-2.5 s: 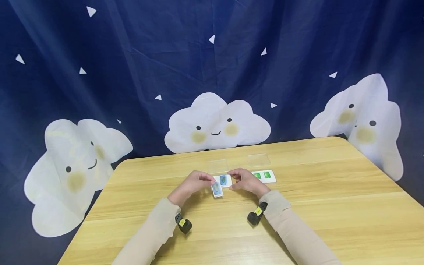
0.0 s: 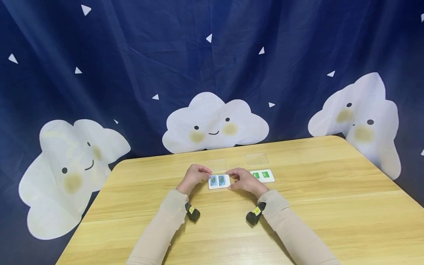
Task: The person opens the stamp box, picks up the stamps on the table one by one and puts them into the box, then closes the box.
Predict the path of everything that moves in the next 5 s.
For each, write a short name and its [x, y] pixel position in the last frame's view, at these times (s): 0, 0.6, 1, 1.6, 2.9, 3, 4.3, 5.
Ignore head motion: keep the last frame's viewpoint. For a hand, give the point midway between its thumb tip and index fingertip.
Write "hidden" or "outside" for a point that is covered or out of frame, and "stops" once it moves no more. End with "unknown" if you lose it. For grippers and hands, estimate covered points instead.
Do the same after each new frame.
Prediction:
clear plastic box lid: [216, 165] [216, 165] [216, 165] [216, 165] [217, 165] [217, 165] [218, 174] [219, 178]
left hand: [209, 176] [209, 173] [207, 167] [206, 163] [208, 168] [208, 168] [208, 174] [209, 179]

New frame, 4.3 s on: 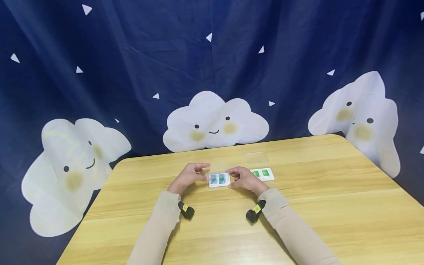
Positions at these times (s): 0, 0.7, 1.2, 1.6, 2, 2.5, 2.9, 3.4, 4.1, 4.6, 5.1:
left hand: [208, 173] [209, 178] stops

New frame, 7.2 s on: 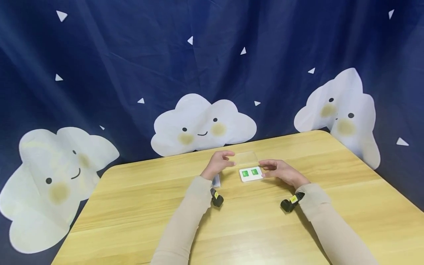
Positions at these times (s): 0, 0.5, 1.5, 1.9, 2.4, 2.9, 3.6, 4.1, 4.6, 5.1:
clear plastic box lid: [246, 158] [246, 159] [246, 159] [247, 159] [247, 159] [246, 161] [249, 170] [251, 173] stops
left hand: [234, 159] [235, 157] [238, 159] [240, 160] [239, 159] [239, 159] [241, 167] [243, 171] [243, 174] [243, 175]

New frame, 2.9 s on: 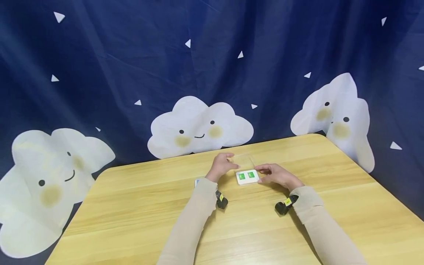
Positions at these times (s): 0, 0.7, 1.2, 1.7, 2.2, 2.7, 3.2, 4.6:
clear plastic box lid: [243, 163] [246, 172] [248, 175] stops
left hand: [236, 161] [238, 169] [240, 174] [240, 176] stops

